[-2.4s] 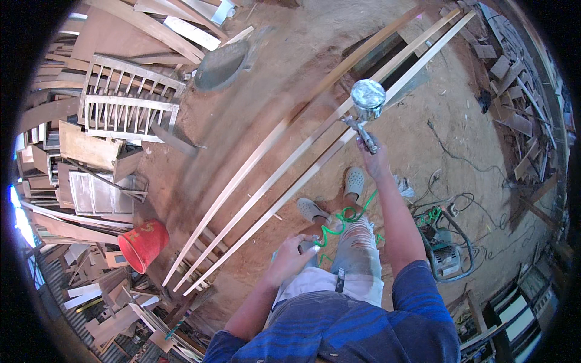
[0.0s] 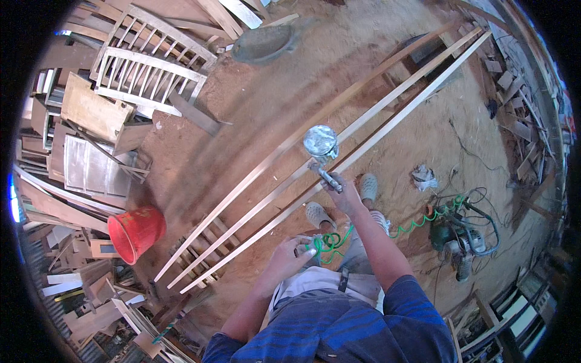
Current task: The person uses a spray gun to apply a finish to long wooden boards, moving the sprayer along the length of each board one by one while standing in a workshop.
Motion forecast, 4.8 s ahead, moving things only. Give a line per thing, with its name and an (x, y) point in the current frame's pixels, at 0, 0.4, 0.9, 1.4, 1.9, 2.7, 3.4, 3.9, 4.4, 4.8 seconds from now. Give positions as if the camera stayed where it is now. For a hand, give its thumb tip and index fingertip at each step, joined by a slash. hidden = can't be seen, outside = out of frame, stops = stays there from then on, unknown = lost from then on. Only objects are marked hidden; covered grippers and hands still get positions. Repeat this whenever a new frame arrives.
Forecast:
metal spray gun with paint cup: (320, 155) (359, 121) (416, 94) (371, 123) (292, 185) (314, 175) (378, 123) (395, 123) (382, 123) (418, 99)
green coiled air hose: (329, 241) (353, 223) (379, 200) (338, 232) (279, 272) (297, 269) (335, 235) (341, 233) (343, 230) (363, 209)
left hand: (313, 253)/(307, 242) (333, 250)/(326, 240) (352, 241)/(343, 234) (314, 264)/(308, 254) (264, 289)/(262, 278) (279, 294)/(276, 284) (308, 276)/(302, 267) (313, 274)/(308, 264) (316, 274)/(309, 264) (331, 266)/(324, 257)
right hand: (325, 185)/(326, 179) (355, 150)/(358, 148) (403, 115)/(402, 118) (359, 150)/(362, 149) (287, 210)/(291, 208) (306, 199)/(310, 197) (364, 144)/(366, 148) (378, 146)/(377, 150) (368, 144)/(368, 149) (401, 116)/(399, 122)

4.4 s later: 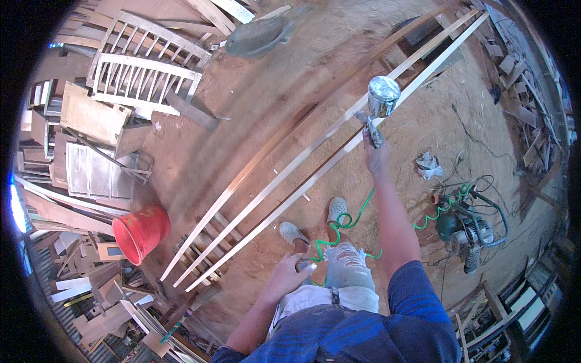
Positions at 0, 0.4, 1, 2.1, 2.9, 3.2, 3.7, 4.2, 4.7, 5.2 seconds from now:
metal spray gun with paint cup: (378, 108) (415, 82) (419, 83) (256, 202) (252, 212) (282, 187) (307, 182) (238, 228) (202, 254) (210, 252)
green coiled air hose: (341, 222) (362, 200) (356, 204) (251, 284) (253, 291) (260, 282) (256, 280) (231, 299) (215, 311) (219, 310)
left hand: (314, 268)/(308, 259) (329, 260)/(322, 251) (319, 266)/(313, 256) (238, 305)/(237, 296) (242, 311)/(241, 303) (246, 310)/(243, 301) (239, 315)/(240, 307) (218, 320)/(219, 313) (207, 323)/(209, 316) (212, 323)/(213, 316)
right hand: (364, 131)/(365, 136) (398, 100)/(396, 107) (402, 100)/(399, 106) (253, 223)/(260, 219) (250, 234)/(255, 231) (275, 209)/(278, 208) (290, 196)/(297, 194) (237, 242)/(242, 239) (206, 269)/(210, 264) (212, 268)/(216, 264)

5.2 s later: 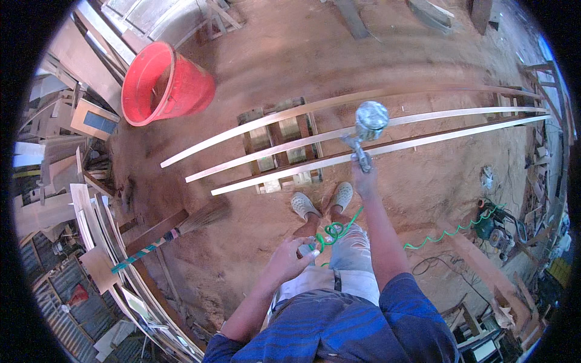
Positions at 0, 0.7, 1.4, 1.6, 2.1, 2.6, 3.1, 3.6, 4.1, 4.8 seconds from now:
metal spray gun with paint cup: (366, 132) (452, 132) (317, 137) (278, 144) (216, 155) (179, 165) (184, 169) (211, 155) (255, 146) (342, 128)
green coiled air hose: (333, 231) (369, 213) (267, 237) (244, 243) (212, 247) (192, 248) (195, 247) (210, 244) (236, 240) (293, 225)
left hand: (316, 254)/(308, 242) (335, 250)/(323, 239) (244, 261)/(241, 252) (226, 263)/(225, 253) (197, 265)/(198, 258) (182, 266)/(183, 259) (183, 264)/(184, 257) (196, 264)/(196, 256) (217, 262)/(218, 252) (270, 252)/(266, 241)
right hand: (352, 157)/(353, 156) (431, 143)/(424, 146) (304, 159)/(305, 162) (268, 168)/(271, 168) (215, 178)/(219, 176) (181, 186)/(189, 186) (187, 189)/(194, 191) (210, 178)/(216, 177) (249, 167)/(254, 165) (326, 148)/(329, 150)

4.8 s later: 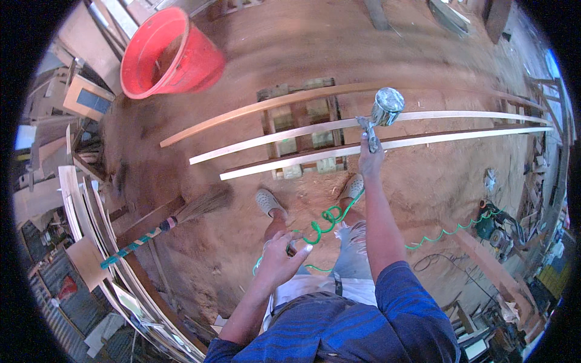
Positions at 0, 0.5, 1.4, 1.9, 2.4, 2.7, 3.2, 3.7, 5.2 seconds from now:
metal spray gun with paint cup: (380, 116) (437, 114) (504, 126) (511, 138) (475, 125) (446, 126) (347, 126) (418, 120) (263, 120)
green coiled air hose: (329, 217) (383, 197) (450, 172) (454, 179) (410, 196) (369, 214) (309, 236) (353, 221) (238, 243)
left hand: (308, 248)/(300, 236) (360, 234)/(346, 222) (410, 224)/(396, 212) (411, 229)/(397, 216) (369, 244)/(357, 228) (328, 257)/(319, 240) (289, 263)/(281, 246) (320, 259)/(311, 243) (219, 273)/(216, 259)
right hand: (363, 135)/(363, 138) (420, 125)/(417, 128) (493, 125)/(488, 127) (499, 136)/(494, 137) (459, 133)/(452, 140) (426, 140)/(422, 143) (334, 153)/(337, 150) (398, 137)/(395, 139) (257, 148)/(262, 150)

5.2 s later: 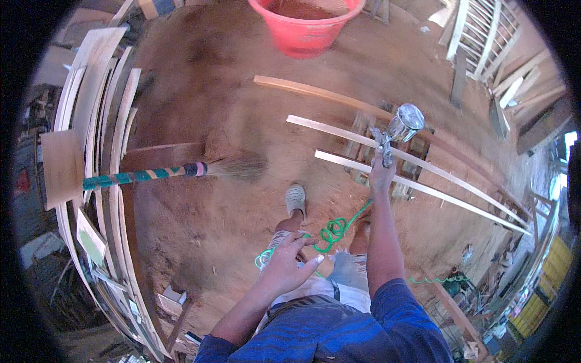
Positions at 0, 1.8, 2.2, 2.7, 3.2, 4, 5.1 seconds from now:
metal spray gun with paint cup: (398, 132) (385, 139) (446, 176) (411, 148) (382, 123) (477, 203) (490, 198)
green coiled air hose: (333, 231) (324, 226) (365, 227) (345, 231) (351, 233) (437, 252) (472, 243)
left hand: (319, 259)/(312, 241) (315, 256)/(308, 237) (341, 260)/(335, 239) (338, 258)/(333, 238) (347, 259)/(340, 239) (436, 268)/(426, 253) (477, 252)/(472, 241)
right hand: (378, 149)/(375, 152) (364, 153)/(364, 153) (424, 176)/(418, 176) (390, 159)/(387, 160) (370, 145)/(367, 145) (465, 209)/(461, 207) (483, 204)/(478, 204)

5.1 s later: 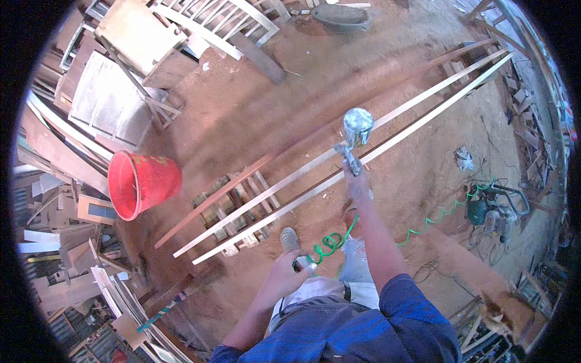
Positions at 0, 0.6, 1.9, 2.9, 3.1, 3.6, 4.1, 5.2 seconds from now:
metal spray gun with paint cup: (353, 138) (436, 92) (474, 73) (468, 72) (480, 63) (500, 55) (508, 49) (538, 111)
green coiled air hose: (330, 242) (414, 185) (472, 131) (489, 120) (497, 109) (504, 92) (506, 82) (505, 133)
left hand: (311, 269)/(303, 256) (402, 227)/(389, 215) (473, 146)/(462, 139) (494, 118)/(481, 114) (501, 113)/(489, 110) (508, 107)/(497, 103) (510, 104)/(500, 100) (479, 140)/(468, 136)
right hand: (341, 163)/(343, 164) (423, 108)/(422, 114) (469, 85)/(466, 88) (471, 87)/(469, 86) (481, 74)/(479, 77) (495, 59)/(494, 65) (504, 52)/(502, 57) (532, 113)/(527, 111)

